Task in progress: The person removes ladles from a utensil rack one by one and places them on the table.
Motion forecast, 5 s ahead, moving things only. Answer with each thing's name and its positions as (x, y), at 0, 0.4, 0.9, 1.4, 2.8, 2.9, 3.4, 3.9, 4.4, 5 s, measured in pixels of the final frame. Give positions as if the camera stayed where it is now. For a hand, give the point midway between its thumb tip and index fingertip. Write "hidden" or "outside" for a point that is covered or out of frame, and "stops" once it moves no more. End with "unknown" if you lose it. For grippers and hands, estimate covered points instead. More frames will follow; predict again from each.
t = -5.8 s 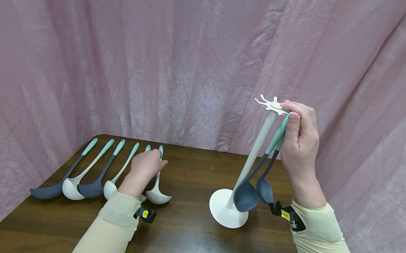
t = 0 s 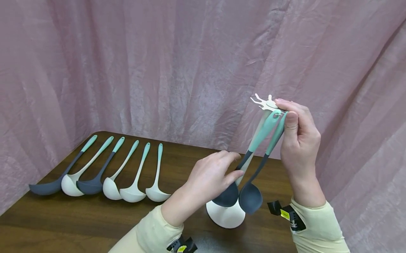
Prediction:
left hand: (239, 166) (240, 169) (239, 172) stops

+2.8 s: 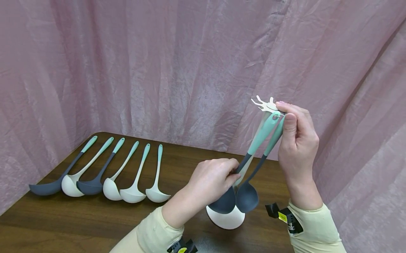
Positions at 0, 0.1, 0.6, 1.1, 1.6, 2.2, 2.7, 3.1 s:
dark gray ladle with mint handle: (245, 161) (245, 161) (245, 161) (245, 161) (247, 161) (247, 159) (243, 156) (230, 153)
left hand: (236, 175) (236, 175) (236, 175) (237, 176) (237, 176) (238, 176) (234, 173) (224, 169)

